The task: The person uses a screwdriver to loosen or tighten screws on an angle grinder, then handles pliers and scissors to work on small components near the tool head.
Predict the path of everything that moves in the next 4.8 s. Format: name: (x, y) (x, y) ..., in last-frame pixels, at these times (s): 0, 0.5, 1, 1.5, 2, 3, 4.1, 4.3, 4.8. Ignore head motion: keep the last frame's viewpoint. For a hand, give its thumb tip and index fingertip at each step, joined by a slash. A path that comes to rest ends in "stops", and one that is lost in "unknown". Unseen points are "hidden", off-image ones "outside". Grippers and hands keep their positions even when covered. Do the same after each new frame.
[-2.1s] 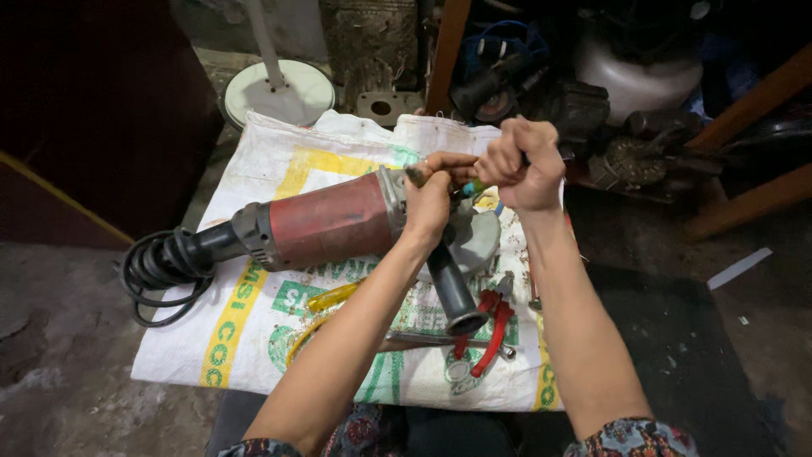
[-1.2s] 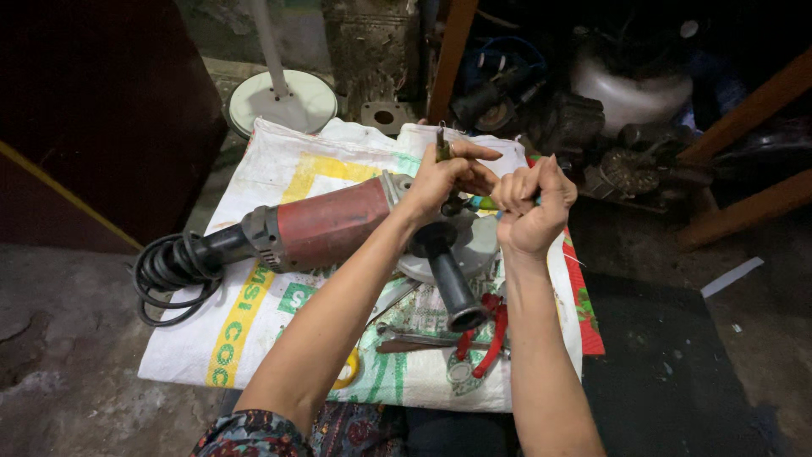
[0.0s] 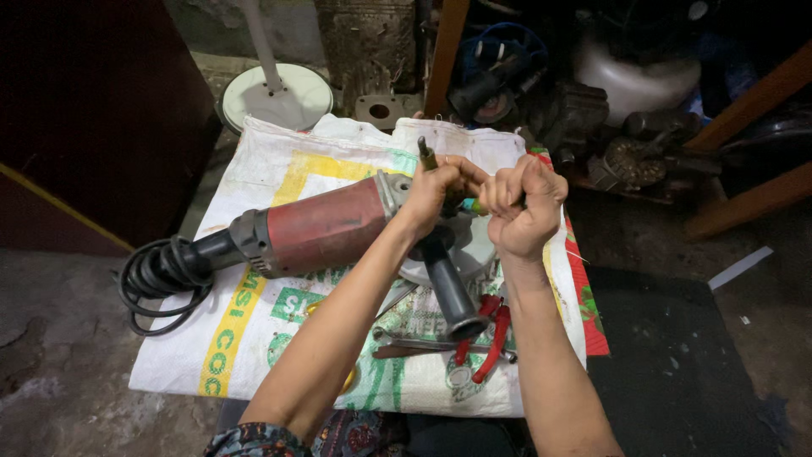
green-handled pliers: (462, 203) (455, 195) (472, 189) (467, 197) stops
left hand: (457, 179)/(482, 180) (447, 198)/(466, 165) (458, 185)/(488, 162) (455, 190)/(492, 169) (472, 125)/(482, 131) (412, 147)/(434, 179) (449, 123)/(456, 152) (444, 124)/(456, 141) (416, 145)/(438, 180)
right hand: (543, 164)/(520, 203) (508, 122)/(518, 156) (551, 139)/(554, 178) (547, 152)/(546, 187) (548, 158)/(528, 200) (513, 120)/(519, 155) (542, 155)/(527, 196) (537, 160)/(528, 197) (530, 134)/(528, 167)

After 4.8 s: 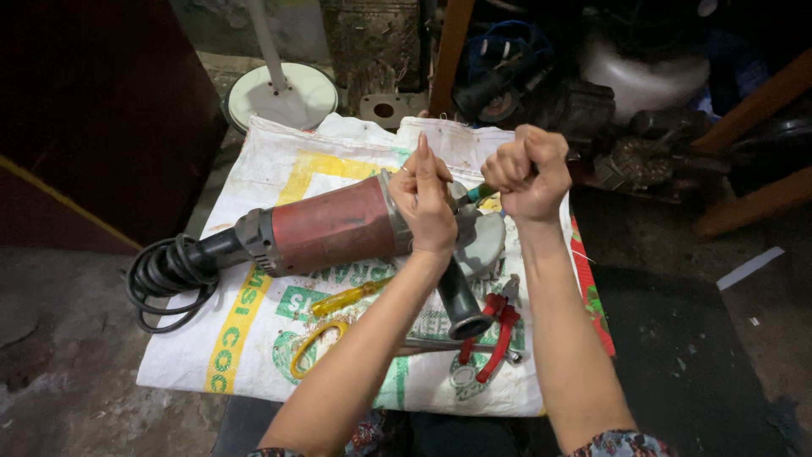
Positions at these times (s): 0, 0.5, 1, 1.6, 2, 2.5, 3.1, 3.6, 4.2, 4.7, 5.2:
green-handled pliers: (466, 198) (422, 192) (392, 253) (377, 274) stops
left hand: (421, 149)/(443, 184) (372, 126)/(390, 169) (395, 185)/(393, 218) (437, 176)/(402, 170) (429, 177)/(398, 182) stops
right hand: (535, 139)/(533, 171) (430, 120)/(415, 146) (440, 208)/(454, 202) (449, 211)/(456, 204) (447, 212)/(459, 203) (450, 212)/(456, 202) (444, 207)/(459, 202) (453, 216)/(456, 203) (450, 212)/(458, 199) (449, 212)/(462, 201) (448, 213)/(455, 201)

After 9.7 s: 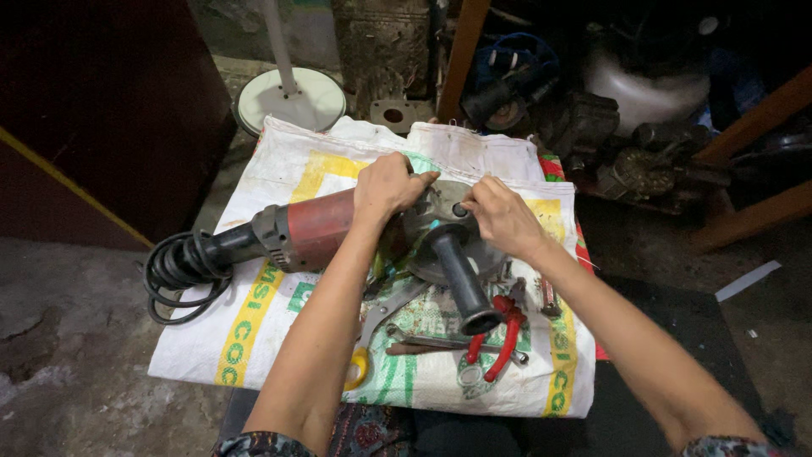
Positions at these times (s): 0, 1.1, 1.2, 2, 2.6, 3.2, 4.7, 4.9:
left hand: (437, 175)/(406, 182) (439, 176)/(406, 182) (440, 176)/(407, 183) (437, 177)/(404, 184) (445, 212)/(428, 185) (448, 209)/(434, 184) (446, 201)/(429, 180) (445, 199)/(429, 181)

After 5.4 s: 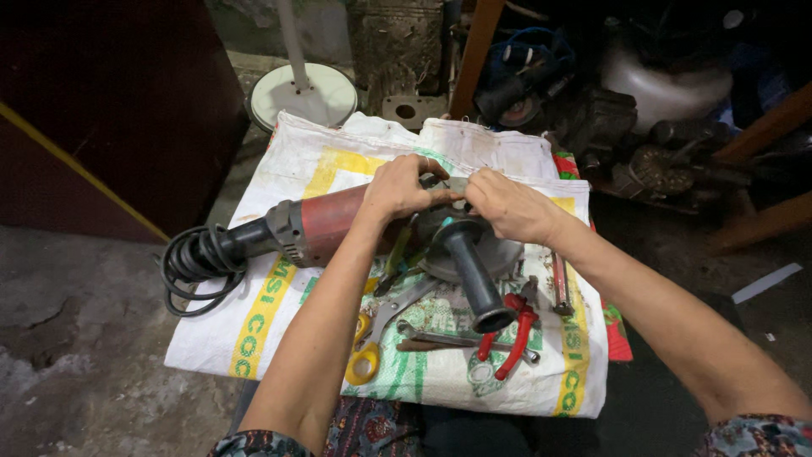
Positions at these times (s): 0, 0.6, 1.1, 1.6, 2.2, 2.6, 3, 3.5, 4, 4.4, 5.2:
green-handled pliers: (400, 260) (400, 260) (400, 260) (400, 260) (416, 255) (463, 176) (482, 189) (490, 186) stops
left hand: (455, 199)/(440, 178) (455, 197)/(439, 178) (453, 197)/(443, 182) (450, 189)/(442, 179) (414, 220)/(403, 214) (467, 112)/(459, 90) (497, 120)/(472, 106) (492, 134)/(463, 124) (498, 132)/(492, 144) (482, 114)/(505, 112) (462, 122)/(467, 167)
right hand: (478, 214)/(478, 202) (473, 209)/(486, 201) (472, 205)/(478, 198) (472, 206)/(480, 200) (479, 197)/(480, 188) (518, 139)/(526, 127) (571, 91)/(533, 115) (592, 105)/(553, 126) (592, 125)/(549, 143) (601, 140)/(553, 159) (596, 124)/(547, 152)

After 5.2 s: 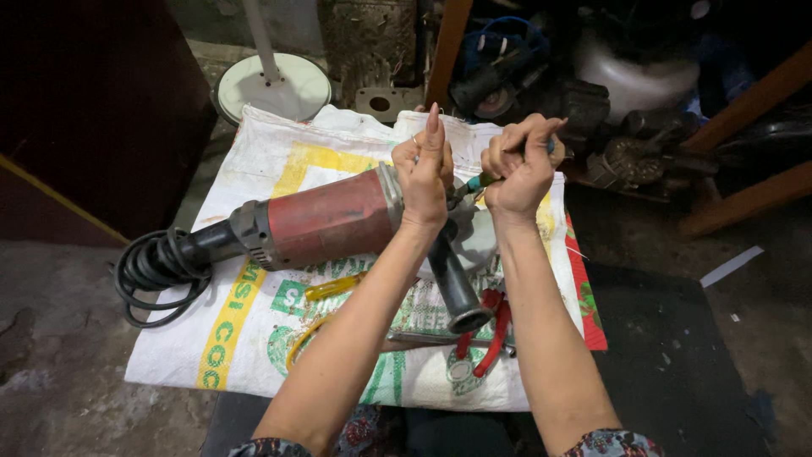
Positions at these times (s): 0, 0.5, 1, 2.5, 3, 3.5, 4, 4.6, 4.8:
left hand: (431, 121)/(438, 166) (434, 133)/(440, 176) (461, 106)/(460, 135) (456, 110)/(460, 158) (436, 123)/(445, 174) (417, 154)/(431, 202) (467, 110)/(455, 151) (463, 109)/(449, 151) (470, 109)/(449, 150)
right hand: (564, 120)/(518, 148) (543, 100)/(505, 137) (555, 135)/(517, 168) (596, 139)/(550, 175) (587, 124)/(544, 163) (513, 98)/(497, 134) (575, 143)/(541, 183) (571, 141)/(536, 180) (567, 142)/(532, 176)

